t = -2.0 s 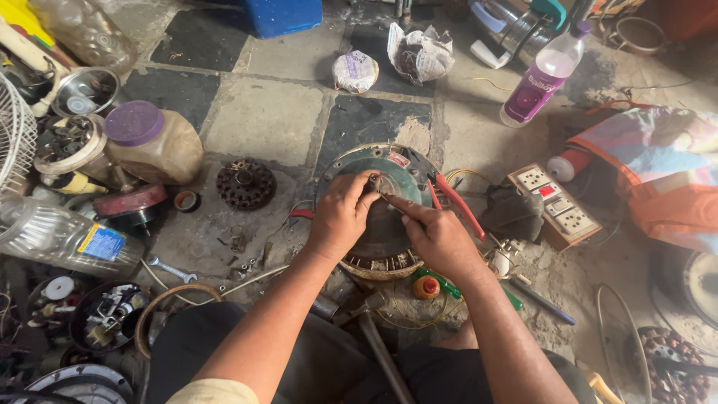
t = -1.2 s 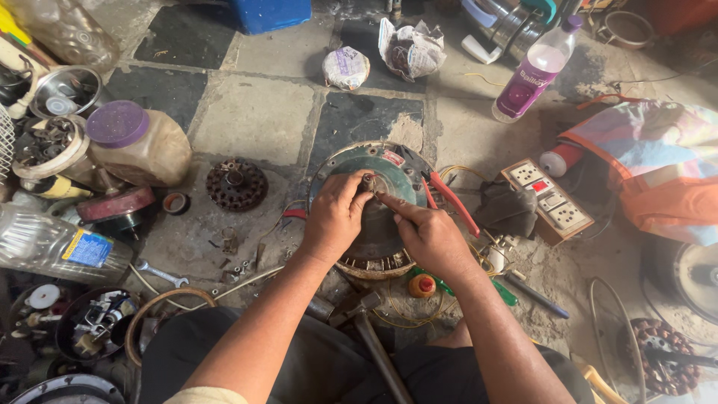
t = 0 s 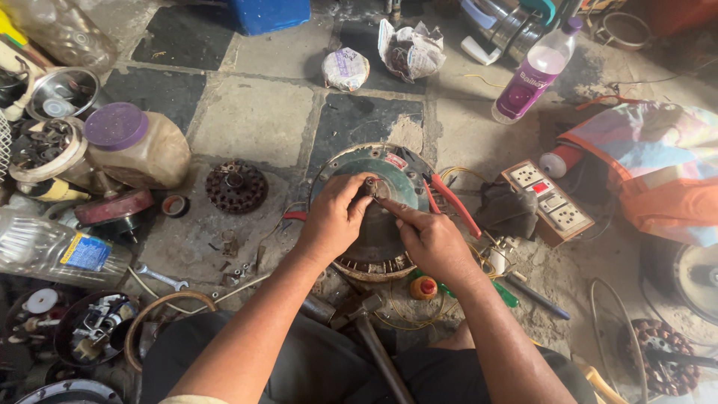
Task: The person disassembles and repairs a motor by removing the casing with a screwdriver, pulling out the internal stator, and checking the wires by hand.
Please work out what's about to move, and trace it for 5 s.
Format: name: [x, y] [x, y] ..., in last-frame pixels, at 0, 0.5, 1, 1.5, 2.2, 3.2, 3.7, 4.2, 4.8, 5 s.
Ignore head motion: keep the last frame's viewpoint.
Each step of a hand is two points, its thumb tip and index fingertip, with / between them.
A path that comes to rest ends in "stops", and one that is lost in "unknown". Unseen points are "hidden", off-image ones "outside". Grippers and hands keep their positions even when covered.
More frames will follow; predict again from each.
screwdriver with dark green handle: [381, 202] [381, 201] [380, 202] [379, 202] [381, 200] [381, 199] [403, 313] [385, 335] stops
left hand: [368, 198]/[369, 175] [367, 198]/[368, 174] [367, 198]/[369, 175] [365, 197]/[370, 175] [367, 199]/[369, 174] [364, 200]/[367, 176] [326, 199]/[311, 184] [340, 197]/[324, 203] [360, 190]/[319, 199] [359, 192]/[333, 191]
right hand: [400, 225]/[382, 198] [398, 224]/[379, 197] [398, 226]/[381, 198] [394, 224]/[378, 198] [394, 225]/[380, 198] [390, 223]/[379, 201] [401, 313]/[403, 291] [407, 194]/[415, 197] [393, 182]/[416, 193] [387, 184]/[408, 191]

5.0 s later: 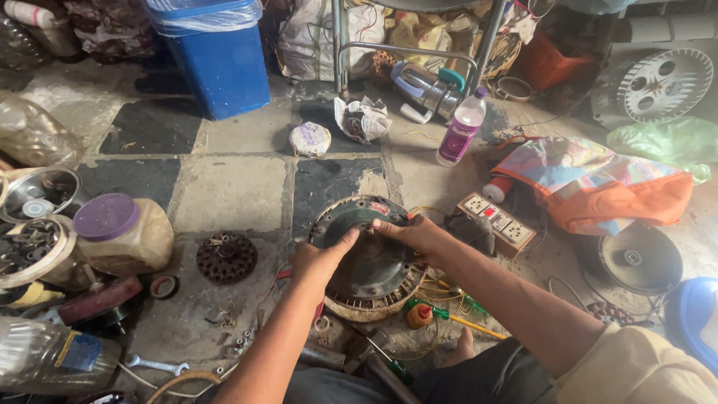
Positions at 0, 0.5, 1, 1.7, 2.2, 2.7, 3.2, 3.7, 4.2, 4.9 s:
dark green round motor cover: [365, 247] [362, 226] [450, 315] [379, 387] [374, 385] [380, 387] outside outside stops
motor housing with copper-wound stator: hidden [362, 270] [362, 270] [362, 270] [362, 270] [362, 270] [362, 270] [362, 270] [367, 249] [371, 243]
left hand: [355, 233]/[324, 239] [358, 206]/[293, 209] [382, 341]/[387, 341] outside/[359, 388] outside/[357, 400] outside/[362, 399] outside outside [363, 298]/[329, 271] [364, 283]/[331, 245]
right hand: [376, 223]/[389, 229] [378, 198]/[407, 203] [515, 298]/[475, 278] [425, 368]/[415, 355] outside/[375, 385] outside/[381, 381] outside [416, 329]/[419, 300] [402, 285]/[407, 257] [394, 282]/[395, 254]

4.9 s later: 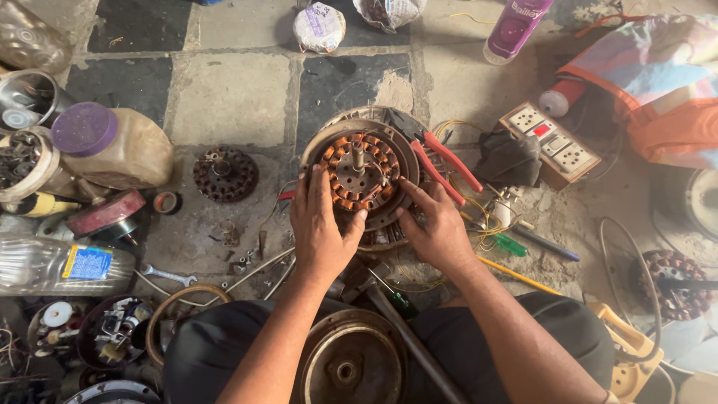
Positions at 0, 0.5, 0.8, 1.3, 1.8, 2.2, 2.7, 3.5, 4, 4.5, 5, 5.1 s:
left hand: [363, 213]/[323, 168] [369, 231]/[360, 197] [370, 242]/[359, 201] [367, 243]/[357, 205] [362, 236]/[346, 201] [360, 236]/[338, 198] [361, 234]/[327, 196] stops

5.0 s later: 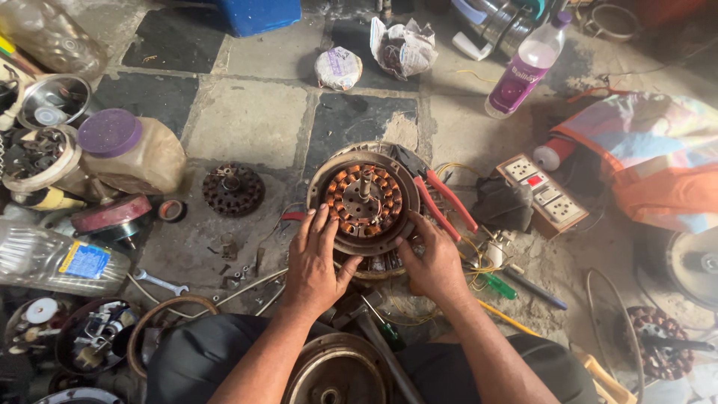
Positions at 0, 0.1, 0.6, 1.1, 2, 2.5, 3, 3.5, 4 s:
left hand: [359, 257]/[332, 218] [361, 258]/[332, 218] [360, 235]/[330, 194] [355, 229]/[334, 187] [344, 233]/[329, 186] [346, 233]/[329, 186] [345, 234]/[329, 188] [349, 232]/[329, 188] [351, 233]/[331, 191]

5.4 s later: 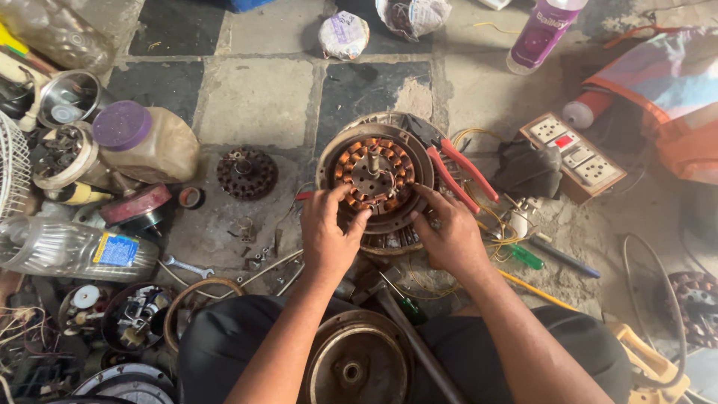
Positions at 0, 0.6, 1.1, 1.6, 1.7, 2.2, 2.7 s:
left hand: [368, 213]/[347, 186] [366, 209]/[356, 200] [366, 208]/[359, 202] [383, 206]/[375, 194] [392, 205]/[384, 192] [392, 207]/[392, 194] [390, 206]/[388, 198]

